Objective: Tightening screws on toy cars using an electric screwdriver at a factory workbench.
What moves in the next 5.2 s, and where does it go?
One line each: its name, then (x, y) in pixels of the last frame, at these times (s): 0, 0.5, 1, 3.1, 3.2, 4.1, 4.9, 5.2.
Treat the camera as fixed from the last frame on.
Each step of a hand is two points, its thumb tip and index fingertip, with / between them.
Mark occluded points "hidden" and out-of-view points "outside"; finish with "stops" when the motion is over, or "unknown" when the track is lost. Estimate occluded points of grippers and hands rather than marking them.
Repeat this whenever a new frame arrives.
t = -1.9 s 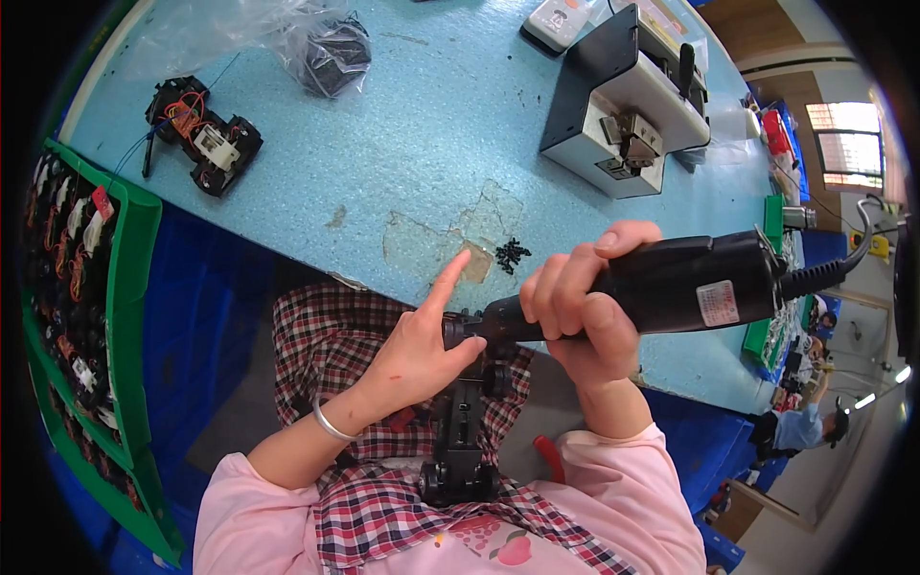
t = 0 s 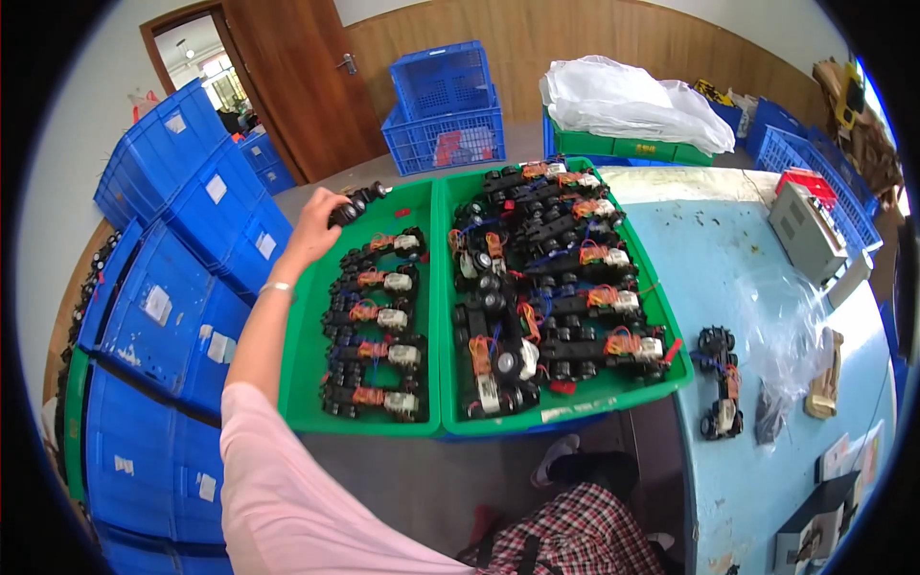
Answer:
black toy car chassis: (358, 203) (367, 221) (387, 224) hidden hidden hidden hidden hidden
black toy car chassis: hidden hidden hidden hidden (696, 525) outside stops
left hand: (333, 226)/(345, 207) (332, 235)/(348, 223) (373, 233)/(373, 203) unknown

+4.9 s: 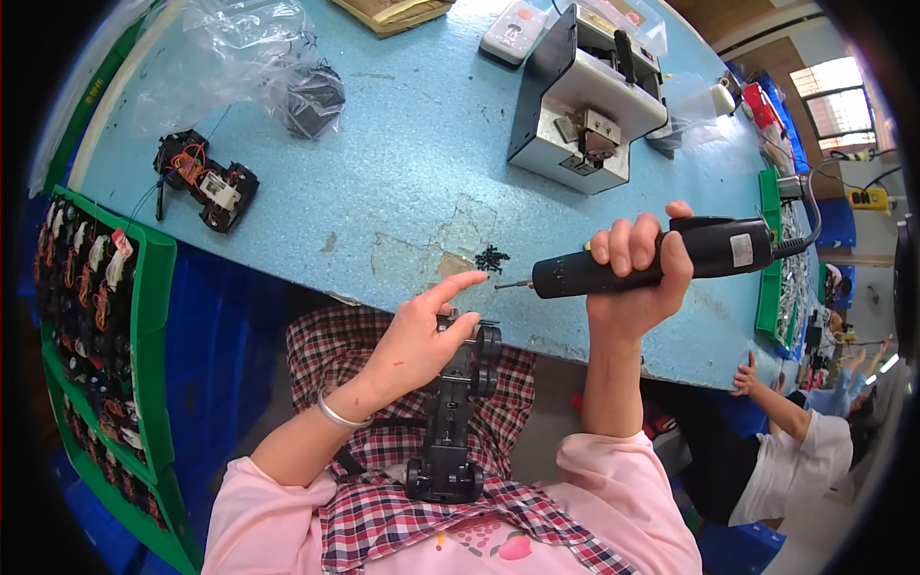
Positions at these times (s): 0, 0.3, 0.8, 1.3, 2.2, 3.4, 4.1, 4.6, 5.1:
black electric screwdriver: (654, 256) (640, 266) (646, 289) (641, 297) (586, 315) (640, 294) (627, 303) (611, 291) (587, 290)
black toy car chassis: (451, 407) (454, 413) (455, 414) (453, 418) (452, 411) (452, 415) (471, 427) (451, 416) (452, 413)
left hand: (474, 319)/(481, 276) (482, 322)/(492, 284) (481, 322)/(490, 310) (470, 353)/(466, 284) (471, 351)/(465, 287) (473, 335)/(475, 292) (490, 326)/(506, 308) (473, 355)/(471, 294) (474, 351)/(469, 282)
right hand: (677, 239)/(673, 205) (673, 246)/(663, 211) (674, 279)/(669, 229) (652, 305)/(649, 239) (529, 330)/(557, 284) (673, 281)/(670, 234) (660, 287)/(654, 242) (619, 293)/(620, 224) (550, 306)/(564, 246)

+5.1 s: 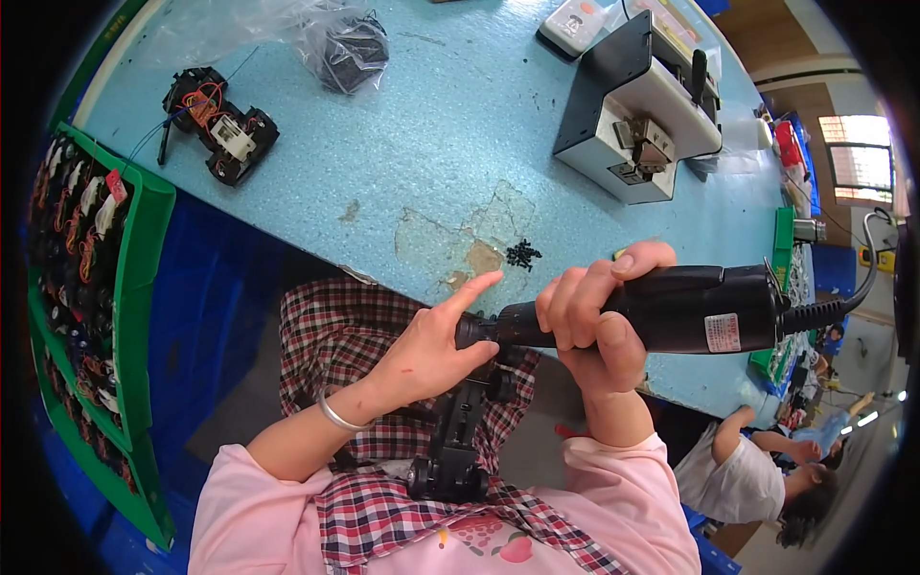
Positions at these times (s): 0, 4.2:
black electric screwdriver: (647, 312) (683, 364)
right hand: (610, 323)/(626, 260) (681, 397)/(669, 333)

